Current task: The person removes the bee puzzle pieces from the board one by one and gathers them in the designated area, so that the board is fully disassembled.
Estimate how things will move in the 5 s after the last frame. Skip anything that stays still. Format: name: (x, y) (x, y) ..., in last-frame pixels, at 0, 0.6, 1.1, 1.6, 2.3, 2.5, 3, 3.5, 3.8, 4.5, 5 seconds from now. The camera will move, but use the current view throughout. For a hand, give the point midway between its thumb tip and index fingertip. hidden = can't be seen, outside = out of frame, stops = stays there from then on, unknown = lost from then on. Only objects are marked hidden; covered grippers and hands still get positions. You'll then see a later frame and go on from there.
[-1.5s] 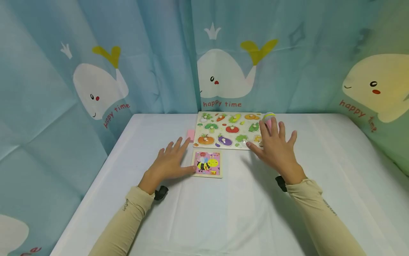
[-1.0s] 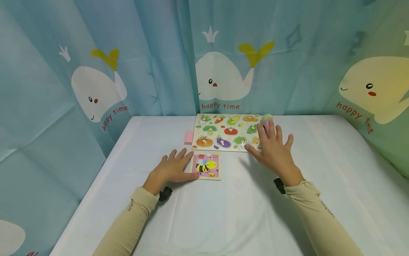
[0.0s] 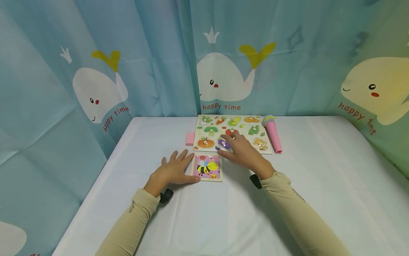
right hand: (228, 145) (207, 157) (203, 160) (204, 160) (204, 160) (204, 160) (204, 161) (205, 159) (204, 159) (205, 155) (206, 154)

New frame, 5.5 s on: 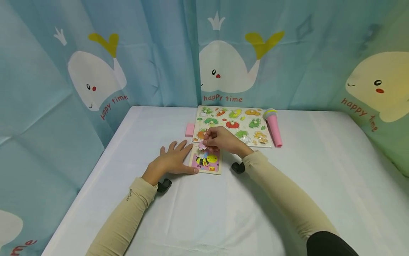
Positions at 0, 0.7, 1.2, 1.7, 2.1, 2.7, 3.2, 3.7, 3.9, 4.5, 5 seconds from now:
pink jigsaw piece: (203, 146) (225, 143) (241, 144) (260, 141) (275, 138) (293, 140) (297, 141) (297, 142) (297, 142) hidden hidden
right hand: (212, 142) (234, 141) (252, 142) (271, 136) (287, 135) (305, 137) (309, 138) (309, 139) (310, 138) (295, 125) (269, 123)

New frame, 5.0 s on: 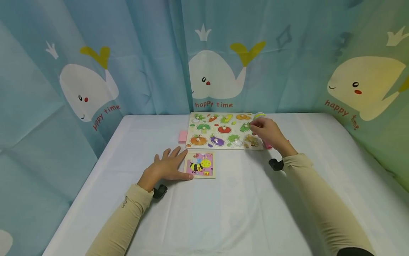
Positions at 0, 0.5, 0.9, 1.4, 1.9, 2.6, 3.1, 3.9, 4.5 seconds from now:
pink jigsaw piece with red mark: (199, 156) (199, 156) (199, 156) (199, 156) (200, 155) (199, 155) (199, 154) (206, 147) (227, 140)
right hand: (257, 126) (235, 133) (221, 141) (208, 152) (204, 161) (204, 160) (207, 153) (218, 145) (238, 138)

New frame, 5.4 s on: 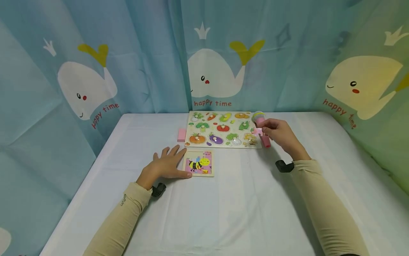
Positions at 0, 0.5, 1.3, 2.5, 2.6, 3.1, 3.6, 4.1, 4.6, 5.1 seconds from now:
pink jigsaw piece with red mark: (257, 132) (275, 132) (295, 138) (296, 142) stops
right hand: (269, 128) (287, 128) (309, 136) (313, 134) (313, 132) (299, 125) (280, 116) (252, 115) (231, 129) (221, 140)

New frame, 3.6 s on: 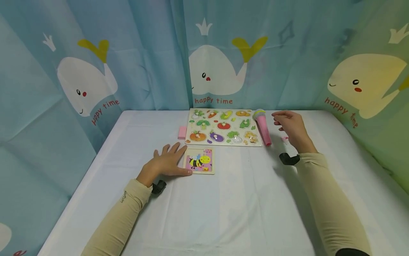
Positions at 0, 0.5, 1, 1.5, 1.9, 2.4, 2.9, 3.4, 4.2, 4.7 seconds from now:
pink jigsaw piece with yellow tab: (208, 152) (208, 152) (208, 152) (208, 152) (208, 152) (208, 152) (208, 152) (207, 150) (210, 149) (226, 143)
right hand: (282, 115) (253, 113) (232, 127) (222, 138) (214, 151) (213, 156) (213, 157) (214, 150) (218, 147) (234, 141)

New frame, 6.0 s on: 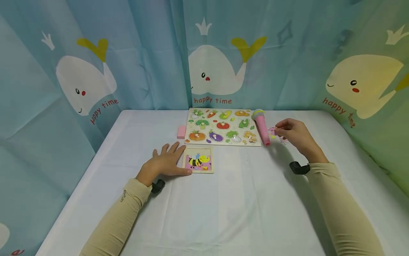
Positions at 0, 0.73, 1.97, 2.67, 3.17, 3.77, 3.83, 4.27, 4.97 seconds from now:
pink jigsaw piece with yellow tab: (272, 132) (295, 133) (312, 142) stops
right hand: (283, 129) (306, 130) (326, 139) (303, 121) (280, 116) (244, 121) (240, 123) (223, 131) (205, 149)

